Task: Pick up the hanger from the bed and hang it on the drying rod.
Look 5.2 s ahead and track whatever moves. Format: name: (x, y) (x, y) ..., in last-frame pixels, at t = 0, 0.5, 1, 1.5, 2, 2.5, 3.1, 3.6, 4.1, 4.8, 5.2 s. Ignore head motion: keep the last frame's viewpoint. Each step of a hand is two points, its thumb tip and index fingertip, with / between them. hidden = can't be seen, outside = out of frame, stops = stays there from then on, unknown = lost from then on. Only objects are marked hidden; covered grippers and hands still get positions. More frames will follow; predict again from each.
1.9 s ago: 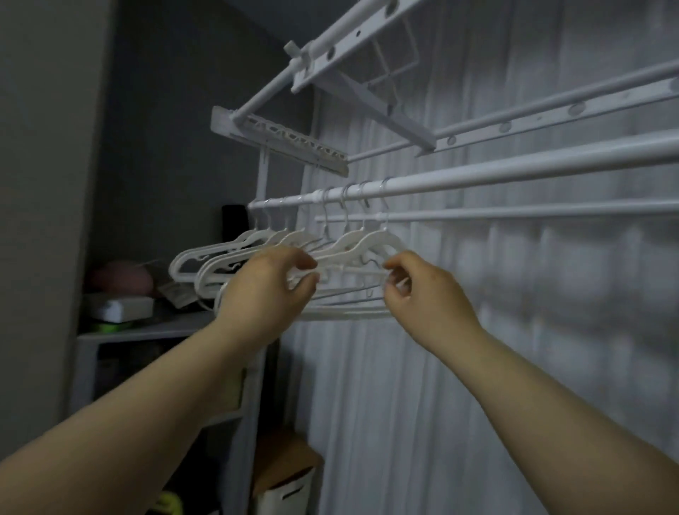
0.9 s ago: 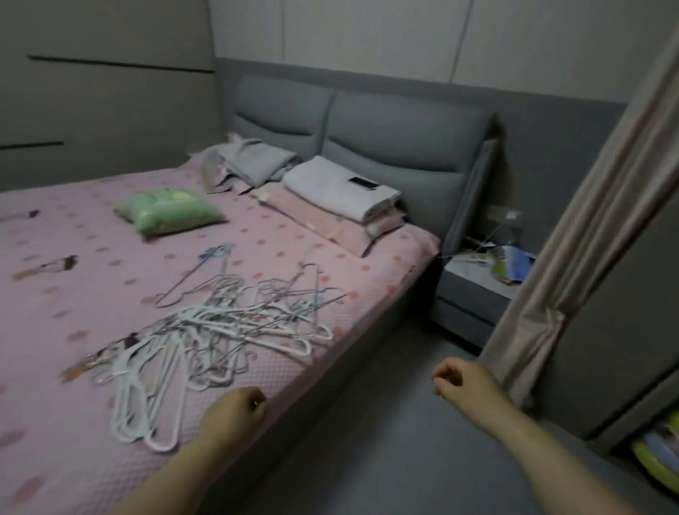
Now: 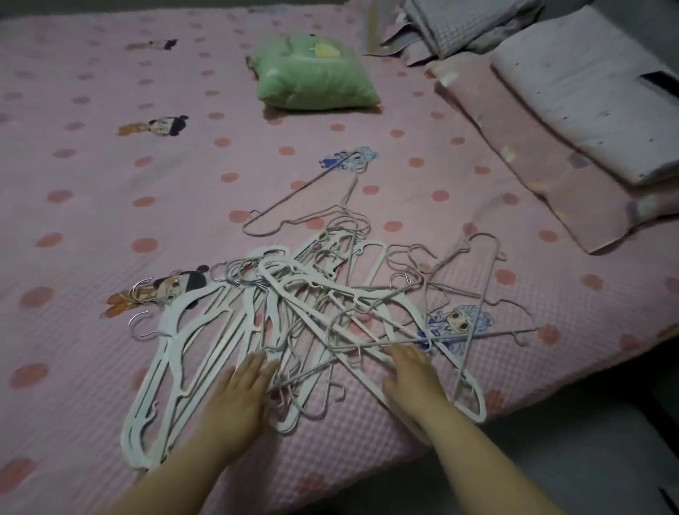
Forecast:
thin wire hanger: (430, 317) (430, 317) (405, 317) (343, 266) (318, 183) outside hidden hidden hidden hidden hidden
left hand: (270, 409)/(264, 390) (279, 384)/(272, 389) (329, 312)/(339, 326) (262, 271)/(276, 285) (197, 203)/(214, 217) outside unknown
right hand: (382, 368)/(381, 338) (383, 342)/(375, 334) (405, 344)/(407, 316) (450, 349)/(444, 332) (404, 307)/(411, 292) unknown

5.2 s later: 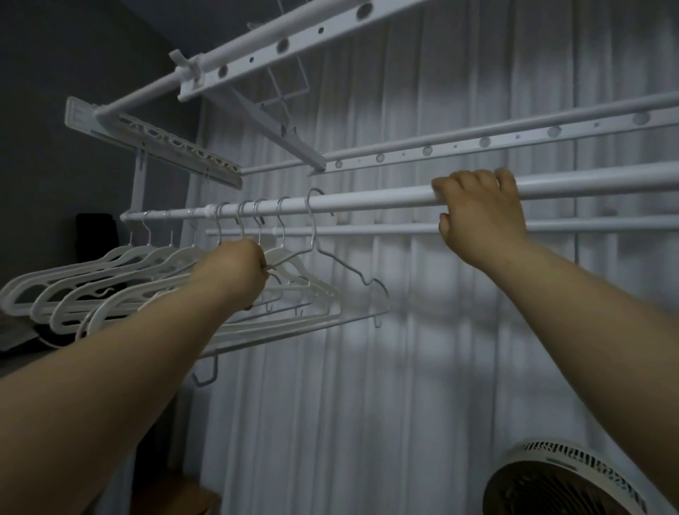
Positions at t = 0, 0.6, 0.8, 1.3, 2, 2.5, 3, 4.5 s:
left hand: (263, 267)/(261, 277) (258, 274)/(253, 281) (260, 276)/(249, 280) (156, 259)/(148, 262) unknown
right hand: (445, 209)/(435, 179) (447, 209)/(438, 178) (445, 211)/(439, 178) (273, 258)/(267, 245) unknown

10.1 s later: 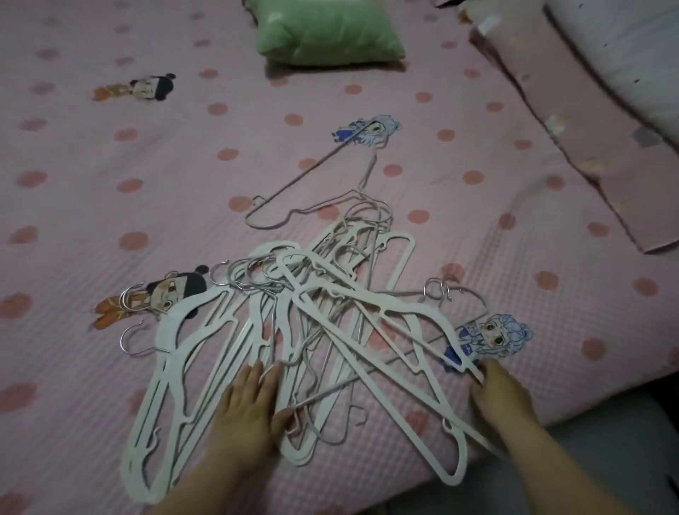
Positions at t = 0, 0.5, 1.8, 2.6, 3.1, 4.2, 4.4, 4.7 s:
white plastic hanger: (393, 342) (424, 340) (402, 348) hidden hidden hidden hidden hidden
left hand: (286, 408)/(248, 360) (287, 398)/(278, 347) (352, 316)/(336, 326) unknown
right hand: (473, 377)/(471, 364) (535, 377)/(515, 371) (476, 345)/(467, 341) unknown

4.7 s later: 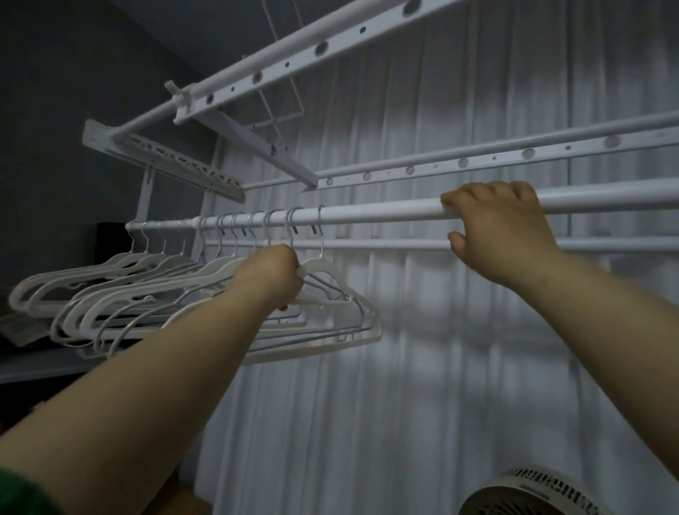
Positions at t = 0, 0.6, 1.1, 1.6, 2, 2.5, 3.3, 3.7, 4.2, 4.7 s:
left hand: (296, 273)/(296, 280) (290, 278)/(290, 282) (310, 272)/(291, 265) outside unknown
right hand: (446, 226)/(441, 192) (448, 230)/(442, 192) (432, 228)/(422, 203) (139, 404)/(130, 385) unknown

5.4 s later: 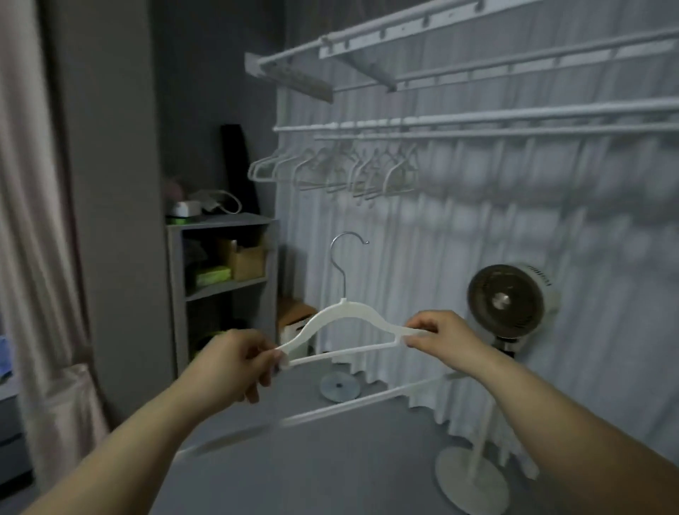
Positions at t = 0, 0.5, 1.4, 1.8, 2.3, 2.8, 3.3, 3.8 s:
white plastic hanger: (339, 361) (425, 242) (432, 162) (428, 169) (430, 175) (433, 175) (438, 173) hidden
left hand: (280, 350)/(281, 369) (394, 229)/(395, 238) (411, 153)/(407, 163) (408, 158)/(405, 166) (409, 166)/(406, 172) (422, 154)/(412, 152) (383, 195)/(384, 194) (42, 504)/(26, 493)
right hand: (402, 338)/(400, 338) (469, 243)/(462, 233) (497, 126)/(492, 110) (493, 129)/(490, 111) (494, 128)/(490, 110) (476, 149)/(471, 135) (418, 189)/(409, 190) (153, 343)/(157, 341)

